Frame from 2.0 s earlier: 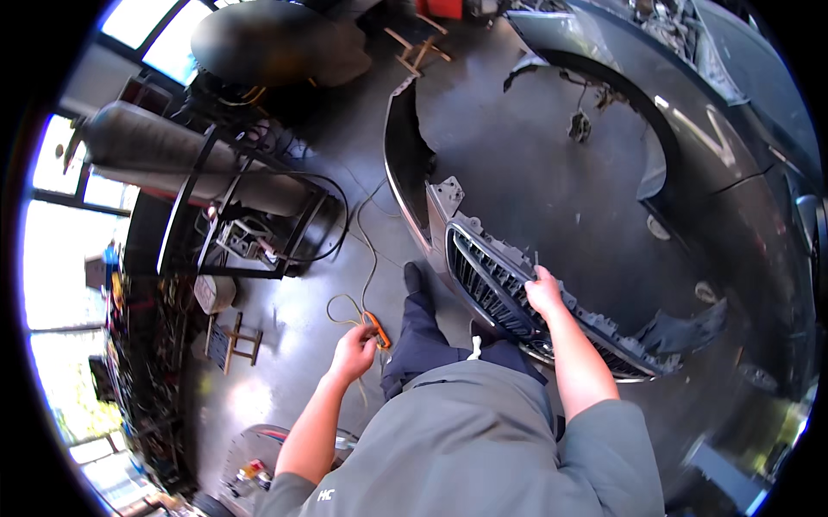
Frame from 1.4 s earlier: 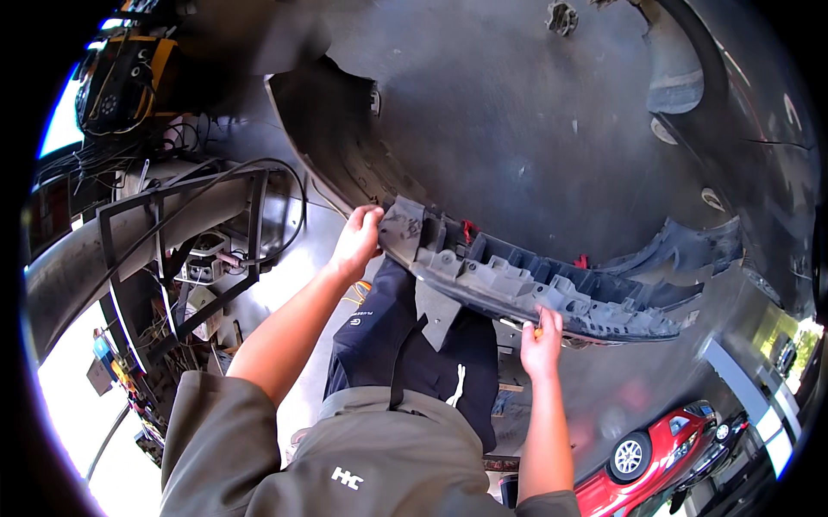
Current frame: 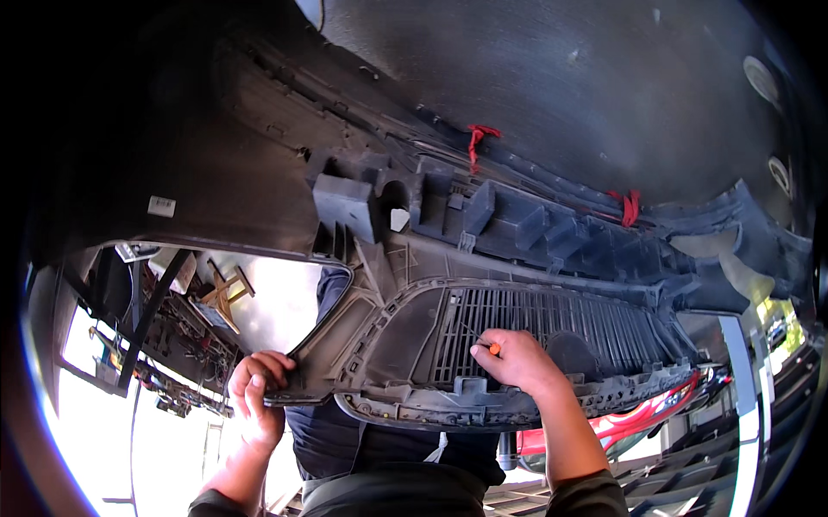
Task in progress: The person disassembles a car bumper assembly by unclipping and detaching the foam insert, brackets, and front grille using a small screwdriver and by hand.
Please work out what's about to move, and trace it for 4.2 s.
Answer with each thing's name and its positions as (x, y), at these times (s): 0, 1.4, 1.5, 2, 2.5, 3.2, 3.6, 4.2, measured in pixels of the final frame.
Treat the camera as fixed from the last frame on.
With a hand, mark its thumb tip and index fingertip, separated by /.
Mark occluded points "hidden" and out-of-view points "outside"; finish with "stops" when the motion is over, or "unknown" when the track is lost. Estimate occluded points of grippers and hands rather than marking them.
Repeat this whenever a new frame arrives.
dark car bumper assembly with grille and foam insert: (498, 269) (524, 282) (519, 285) (473, 273) (493, 280) (513, 295) stops
small orange and black screwdriver: (493, 348) (466, 238) (455, 246) (381, 237) (409, 261) (434, 260) (435, 248) (424, 255)
left hand: (258, 375)/(270, 389) (290, 206)/(289, 197) (288, 212)/(287, 201) (245, 244)/(245, 231) (268, 233)/(269, 222) (295, 233)/(292, 217) (292, 221)/(289, 203) (293, 223)/(289, 204)
right hand: (473, 350)/(485, 351) (452, 242)/(446, 246) (441, 245)/(437, 242) (384, 207)/(390, 212) (409, 235)/(412, 232) (441, 238)/(444, 233) (442, 228)/(446, 219) (438, 236)/(449, 222)

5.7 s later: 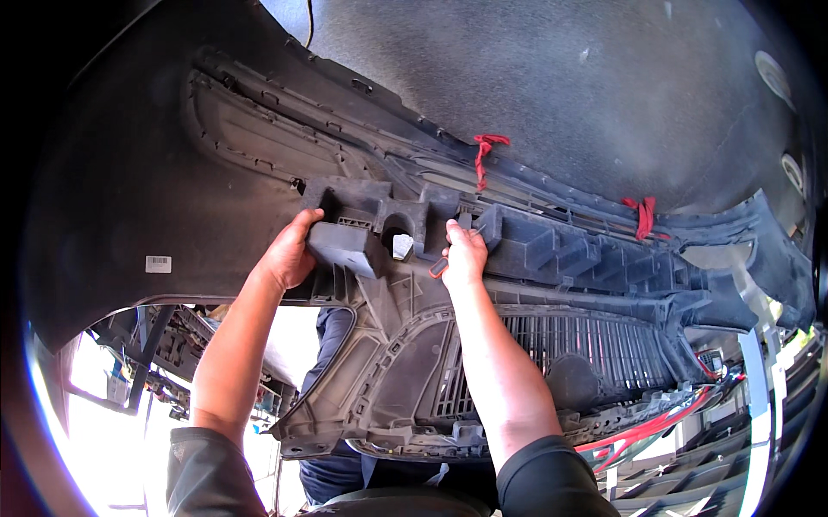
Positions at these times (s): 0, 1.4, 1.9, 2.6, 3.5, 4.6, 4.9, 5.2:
dark car bumper assembly with grille and foam insert: (517, 295) (469, 261) (403, 275) (391, 267) (547, 308) (536, 314) (534, 321) (533, 324)
small orange and black screwdriver: (444, 262) hidden (396, 288) (380, 278) hidden (472, 264) (450, 268) (437, 252)
left hand: (319, 209)/(330, 216) (230, 231)/(258, 243) (188, 313)/(214, 327) unknown
right hand: (449, 221)/(459, 233) (455, 272)/(446, 244) (400, 290)/(402, 270) (387, 293)/(390, 270) (555, 323)/(558, 315) (459, 280)/(461, 250) (437, 277)/(438, 255) (424, 264)/(430, 247)

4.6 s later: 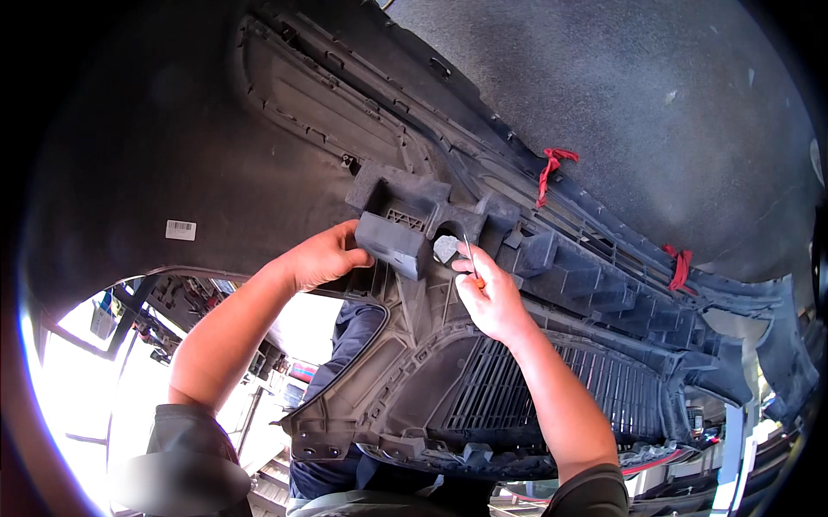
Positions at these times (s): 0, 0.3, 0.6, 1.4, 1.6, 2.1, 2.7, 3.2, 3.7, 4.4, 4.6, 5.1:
dark car bumper assembly with grille and foam insert: (537, 314) (535, 321) (533, 324) (555, 295) stops
small orange and black screwdriver: (472, 264) (451, 268) (438, 252) (470, 293) (439, 297) (425, 283) (406, 280) (426, 290) (430, 296) (427, 301) (425, 302) (421, 306)
left hand: (372, 261)/(385, 236) (358, 254)/(386, 249) (357, 230)/(388, 251) (396, 189)/(421, 215) (405, 222)/(410, 209) (379, 234)/(408, 205) (379, 238)/(405, 215) (384, 242)/(406, 221) (381, 243)/(405, 221) (382, 242)/(405, 221) (380, 242)/(405, 221) (387, 245)/(410, 226)
right hand: (459, 280)/(462, 250) (438, 277)/(439, 255) (425, 264)/(431, 246) (470, 305)/(459, 272) (450, 316)/(442, 290) (447, 297)/(446, 289) (436, 296)/(439, 293) (431, 298)/(440, 296) (435, 308)/(431, 292) (433, 311)/(427, 295) (427, 313)/(421, 297) (421, 316)/(419, 307)

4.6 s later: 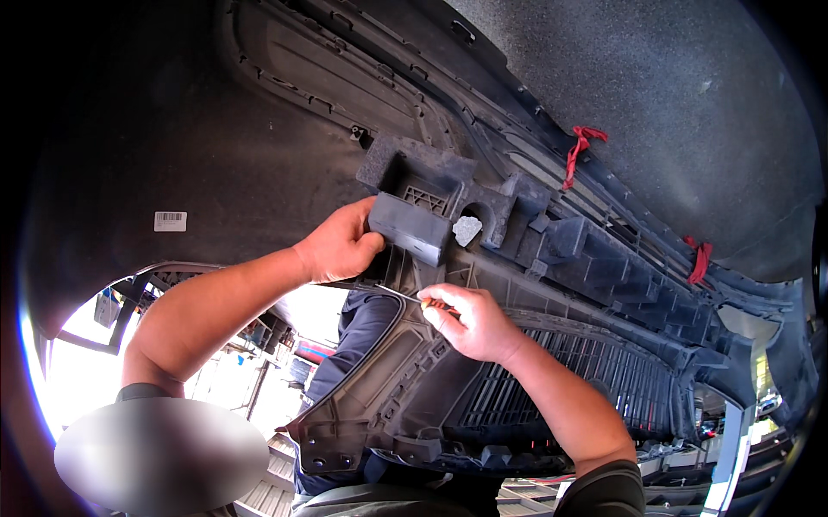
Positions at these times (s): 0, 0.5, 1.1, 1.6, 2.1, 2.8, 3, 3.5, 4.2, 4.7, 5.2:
dark car bumper assembly with grille and foam insert: (551, 293) (553, 295) (553, 304) (551, 302) (549, 304) (548, 307) (547, 308) (541, 307) (537, 308) (537, 307) (548, 305)
small orange and black screwdriver: (424, 302) (420, 306) (414, 314) (405, 312) (401, 308) (401, 310) (402, 308) (403, 308) (406, 305) (408, 314) (480, 320)
left hand: (379, 242)/(404, 221) (386, 245)/(409, 226) (381, 254)/(406, 234) (386, 259)/(405, 239) (387, 257)/(391, 221) (388, 256)/(408, 237) (391, 261)/(409, 251) (393, 269)/(409, 253) (399, 260)/(420, 247) (415, 265)/(412, 240) (417, 263)/(414, 261)
right hand: (426, 313)/(420, 297) (420, 316)/(418, 307) (417, 324)/(420, 310) (410, 324)/(420, 320) (401, 318)/(417, 320) (402, 321)/(416, 320) (403, 320)/(418, 321) (405, 320)/(422, 320) (407, 315)/(427, 325) (409, 327)/(415, 333) (478, 337)/(475, 343)

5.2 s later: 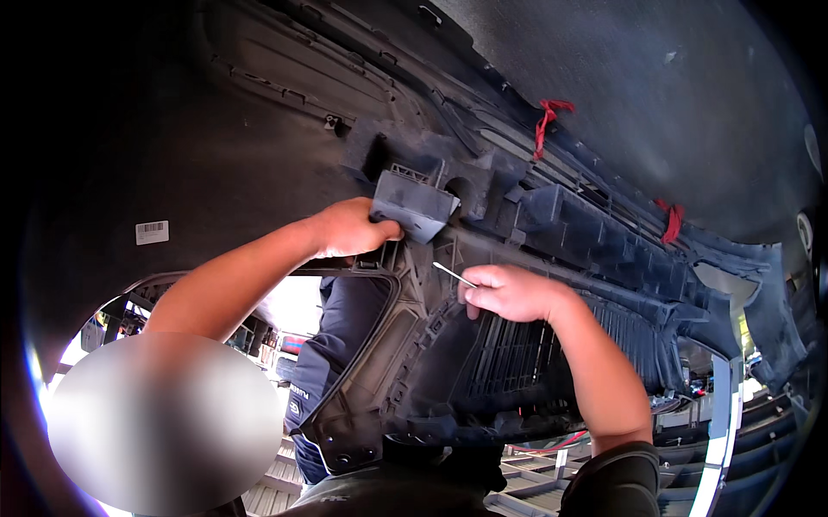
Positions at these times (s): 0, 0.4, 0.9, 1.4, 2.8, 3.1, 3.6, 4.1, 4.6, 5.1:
dark car bumper assembly with grille and foam insert: (530, 261) (535, 270) (532, 270) (507, 297) (518, 368) (543, 311) (550, 328) (548, 318) (557, 325) (530, 315)
small orange and black screwdriver: (466, 282) (491, 326) (516, 384) (392, 398) hidden hidden hidden hidden hidden hidden
left hand: (399, 233)/(395, 232) (392, 223)/(383, 221) (379, 210)/(373, 210) (398, 207)/(388, 204) (405, 213)/(398, 185) (374, 215)/(375, 202) (373, 207)/(369, 199) (361, 190)/(363, 180) (370, 167)/(367, 153) (403, 187)/(400, 184)
right hand: (466, 299)/(464, 305) (494, 333)/(483, 325) (485, 385)/(484, 378) (362, 407)/(341, 388) (307, 423)/(301, 410) (404, 370)/(408, 356) (616, 396)/(614, 400) (593, 399)/(588, 400) (616, 388)/(605, 396) (621, 419)/(620, 393)

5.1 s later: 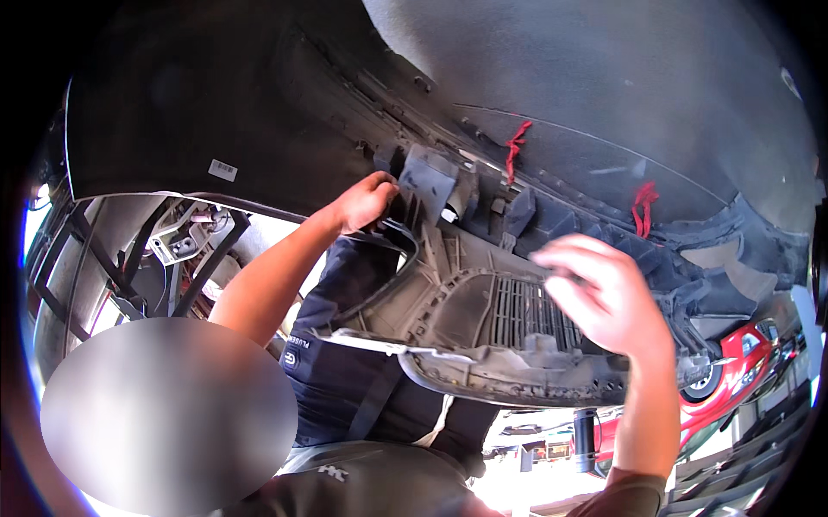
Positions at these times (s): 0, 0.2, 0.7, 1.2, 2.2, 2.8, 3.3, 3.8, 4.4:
dark car bumper assembly with grille and foam insert: (517, 262) (510, 255) (487, 247) (484, 246) (485, 247) (506, 263) stops
small orange and black screwdriver: hidden hidden (415, 278) (397, 274) (417, 270) (466, 334) (459, 318) (424, 318) (404, 367)
left hand: (395, 189)/(398, 192) (401, 188)/(409, 195) (403, 186)/(409, 193) (402, 187)/(407, 193) (401, 189)/(404, 191) (401, 183)/(408, 186) (402, 180)/(408, 184) (405, 178)/(412, 183) (411, 176)/(414, 178)
right hand: (556, 281)/(546, 260) (437, 237)/(436, 229) (405, 282)/(405, 284) (388, 280)/(398, 281) (395, 281)/(399, 274) (476, 333)/(453, 306) (471, 322)/(451, 309) (424, 311)/(431, 325) (402, 371)/(406, 365)

